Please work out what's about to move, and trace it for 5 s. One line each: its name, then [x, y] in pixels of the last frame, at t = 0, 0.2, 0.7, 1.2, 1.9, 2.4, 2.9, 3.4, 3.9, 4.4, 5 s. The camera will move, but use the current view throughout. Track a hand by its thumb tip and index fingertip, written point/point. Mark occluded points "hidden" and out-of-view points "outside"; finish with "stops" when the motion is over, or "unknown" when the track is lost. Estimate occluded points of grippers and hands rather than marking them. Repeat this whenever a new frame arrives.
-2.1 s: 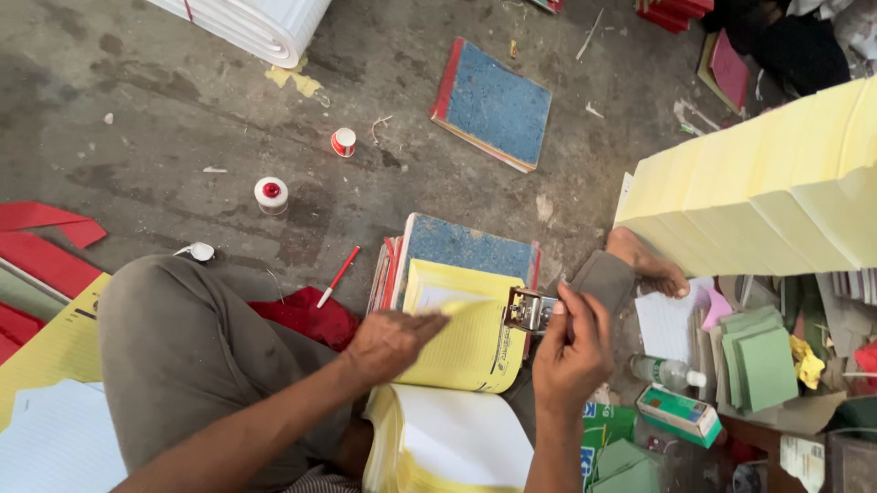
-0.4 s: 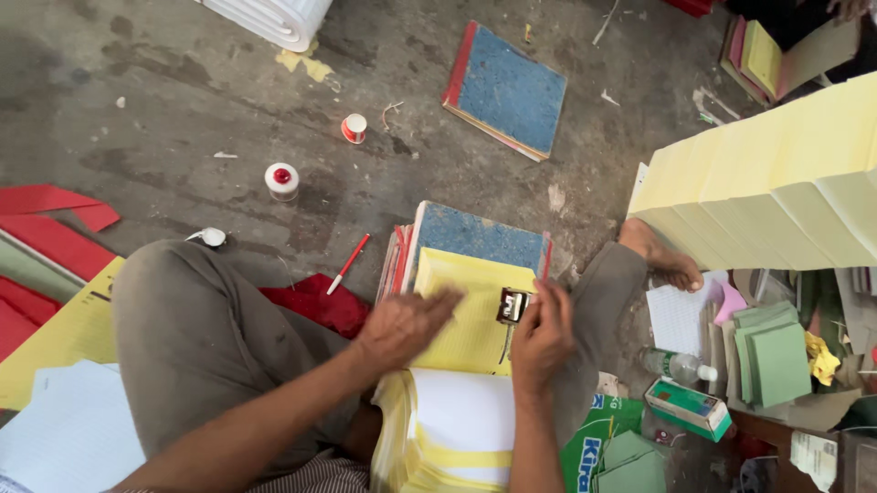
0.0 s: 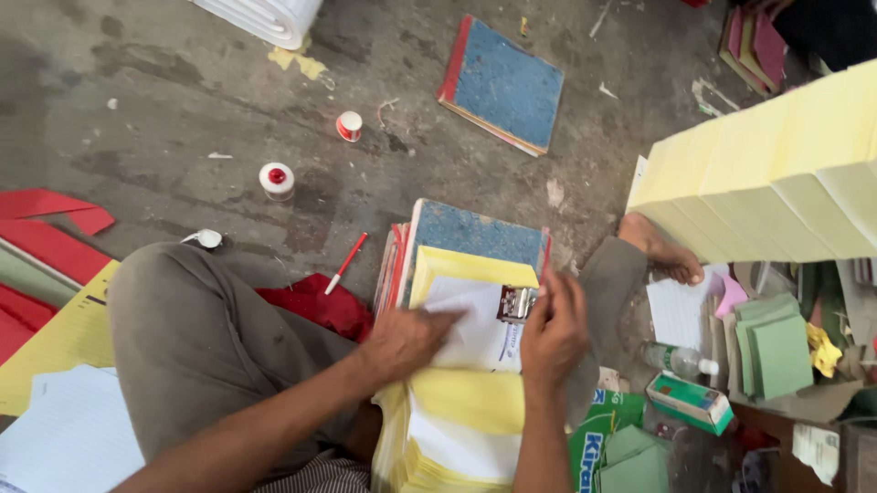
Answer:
left hand: [442, 343]/[464, 319] [424, 304]/[448, 281] [420, 307]/[443, 283] [417, 308]/[442, 286] [447, 371]/[467, 342] [452, 384]/[473, 353] [443, 347]/[461, 317] [439, 338]/[459, 303] [423, 314]/[447, 285] [427, 310]/[443, 282] [421, 309]/[446, 287]
right hand: [546, 289]/[550, 266] [544, 291]/[547, 270] [544, 294]/[545, 274] [544, 295]/[548, 274] [546, 292]/[551, 273] [546, 292]/[551, 271] [538, 288]/[543, 266] [535, 290]/[535, 269] [530, 286]/[533, 267] [531, 291]/[530, 271] [550, 294]/[553, 273]

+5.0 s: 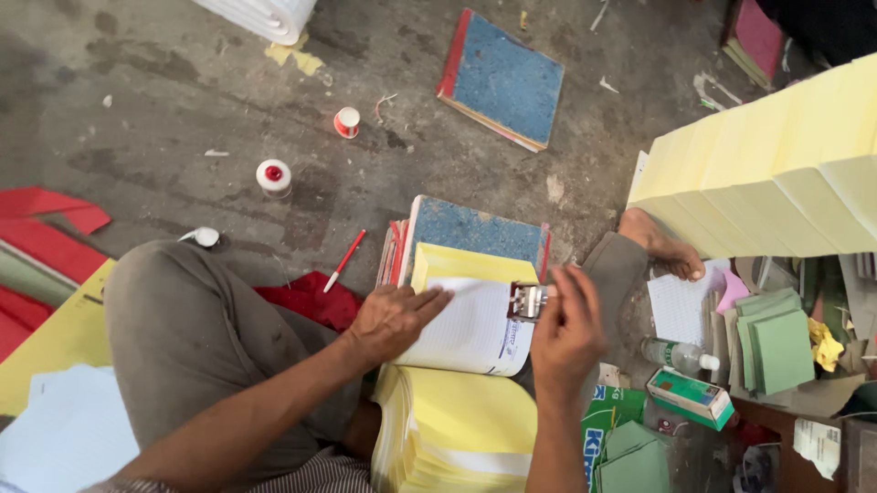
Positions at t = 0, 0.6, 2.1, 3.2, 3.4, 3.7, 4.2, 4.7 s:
metal numbering stamp: [529, 301] [533, 293] [523, 294] [513, 309] [527, 294] [512, 304] [516, 299] [522, 295]
left hand: [426, 311]/[451, 290] [444, 355]/[468, 335] [452, 384]/[474, 350] [430, 312]/[448, 285] [433, 355]/[459, 335] [416, 307]/[442, 285] [422, 309]/[446, 285] [423, 316]/[451, 293]
right hand: [555, 297]/[558, 277] [565, 293]/[565, 276] [555, 288]/[556, 269] [533, 294]/[533, 276] [558, 296]/[556, 278] [533, 292]/[530, 272] [539, 292]/[539, 272] [548, 293]/[546, 273]

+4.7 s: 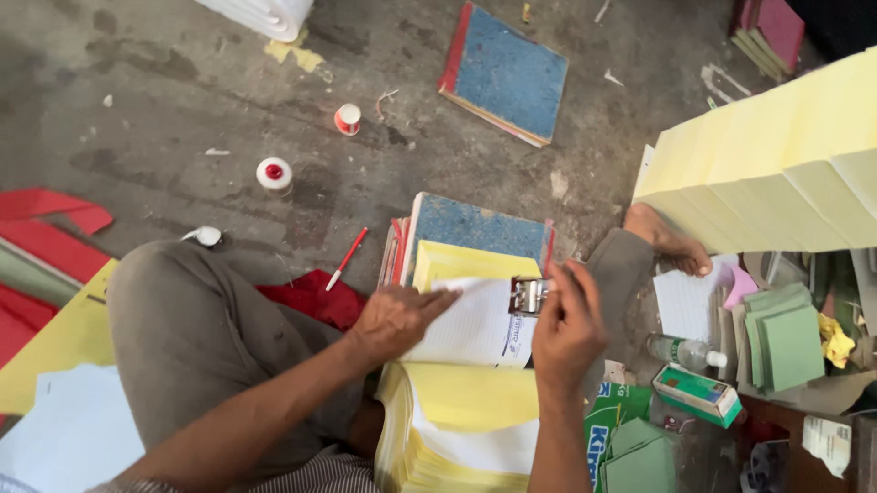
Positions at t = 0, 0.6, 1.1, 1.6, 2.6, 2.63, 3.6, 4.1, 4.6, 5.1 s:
metal numbering stamp: [530, 296] [541, 292] [532, 296] [527, 296] [522, 302] [521, 305] [521, 308] [520, 310] [520, 304] [525, 301]
left hand: [430, 315]/[458, 292] [451, 358]/[475, 337] [457, 382]/[478, 366] [451, 368]/[475, 338] [451, 346]/[470, 314] [444, 334]/[465, 304] [441, 314]/[457, 284] [438, 311]/[462, 281] [425, 306]/[454, 280] [427, 307]/[455, 281]

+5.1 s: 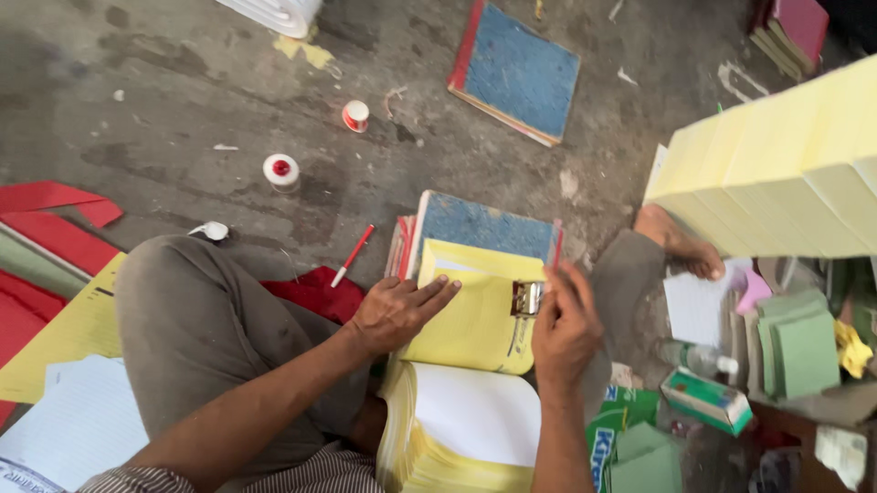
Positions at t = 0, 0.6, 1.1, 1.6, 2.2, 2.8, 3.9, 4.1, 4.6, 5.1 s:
metal numbering stamp: [529, 299] [549, 287] [548, 286] [545, 287] [525, 297] [527, 293] [548, 288] [529, 309] [522, 312] [522, 305]
left hand: [430, 305]/[458, 279] [437, 319]/[465, 299] [448, 342]/[475, 325] [458, 364]/[484, 341] [446, 322]/[465, 289] [430, 301]/[457, 273] [445, 334]/[473, 315] [446, 320]/[465, 288] [443, 323]/[459, 291] [437, 299]/[458, 272]
right hand: [552, 290]/[550, 267] [584, 289]/[579, 269] [581, 291]/[578, 269] [576, 286]/[575, 266] [552, 281]/[548, 263] [554, 282]/[548, 259] [582, 286]/[581, 266] [553, 292]/[549, 276] [546, 295]/[544, 273] [549, 289]/[545, 268]

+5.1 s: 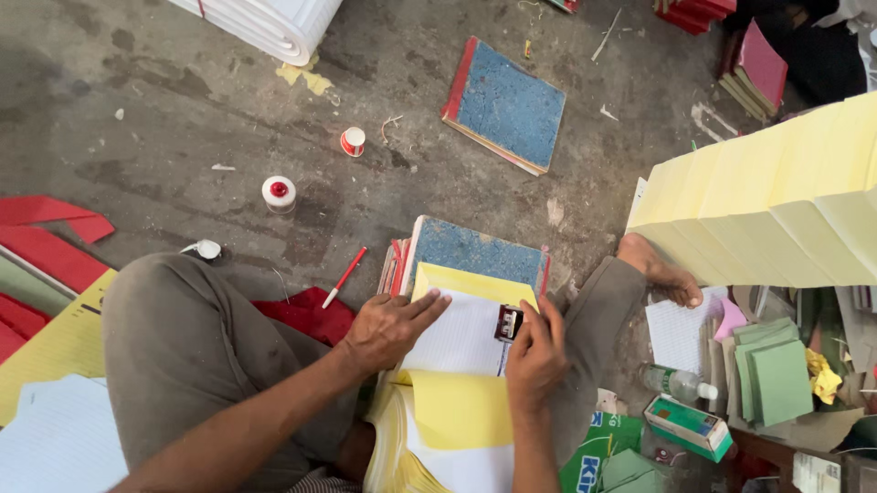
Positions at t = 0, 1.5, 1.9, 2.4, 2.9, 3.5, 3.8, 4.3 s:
metal numbering stamp: [510, 323] [522, 321] [517, 324] [514, 319] [520, 315] [537, 305] [520, 322] [523, 324]
pad of yellow and white forms: [449, 375] [452, 389] [455, 376] [453, 387] [455, 383] [454, 384] [457, 378] [455, 392]
left hand: [427, 318]/[448, 291] [428, 327]/[456, 303] [422, 324]/[453, 296] [421, 323]/[450, 292] [423, 318]/[453, 293] [438, 347]/[461, 329] [422, 321]/[453, 296] [423, 330]/[450, 304]
right hand: [536, 307]/[532, 287] [549, 315]/[544, 293] [543, 308]/[540, 289] [537, 305]/[533, 286] [544, 307]/[540, 286] [571, 308]/[567, 288] [546, 306]/[541, 286] [551, 313]/[546, 292]

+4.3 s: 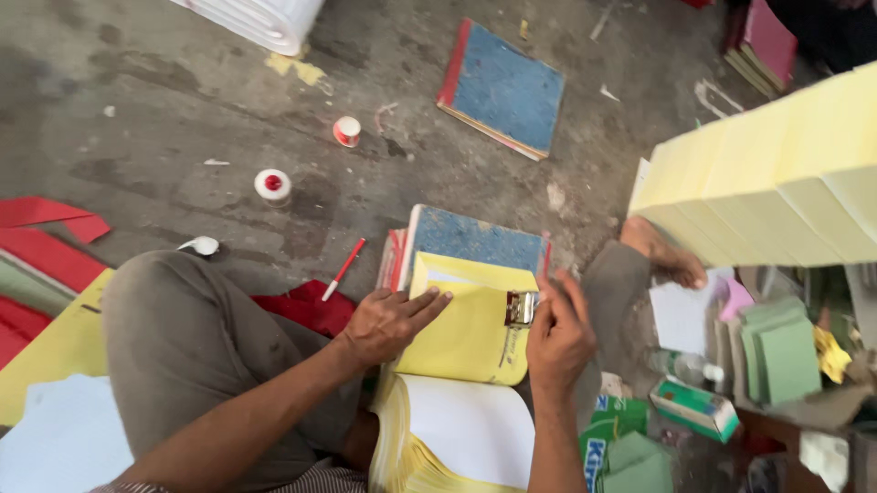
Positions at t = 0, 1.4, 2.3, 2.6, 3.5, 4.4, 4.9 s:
metal numbering stamp: [522, 308] [522, 318] [513, 304] [531, 286] [528, 283] [532, 291] [534, 292]
pad of yellow and white forms: [455, 378] [450, 373] [455, 357] [454, 367] stops
left hand: [422, 316]/[448, 289] [413, 315]/[439, 289] [427, 306]/[448, 278] [443, 367]/[471, 344] [435, 339]/[459, 324] [429, 318]/[454, 300] [435, 334]/[462, 315]

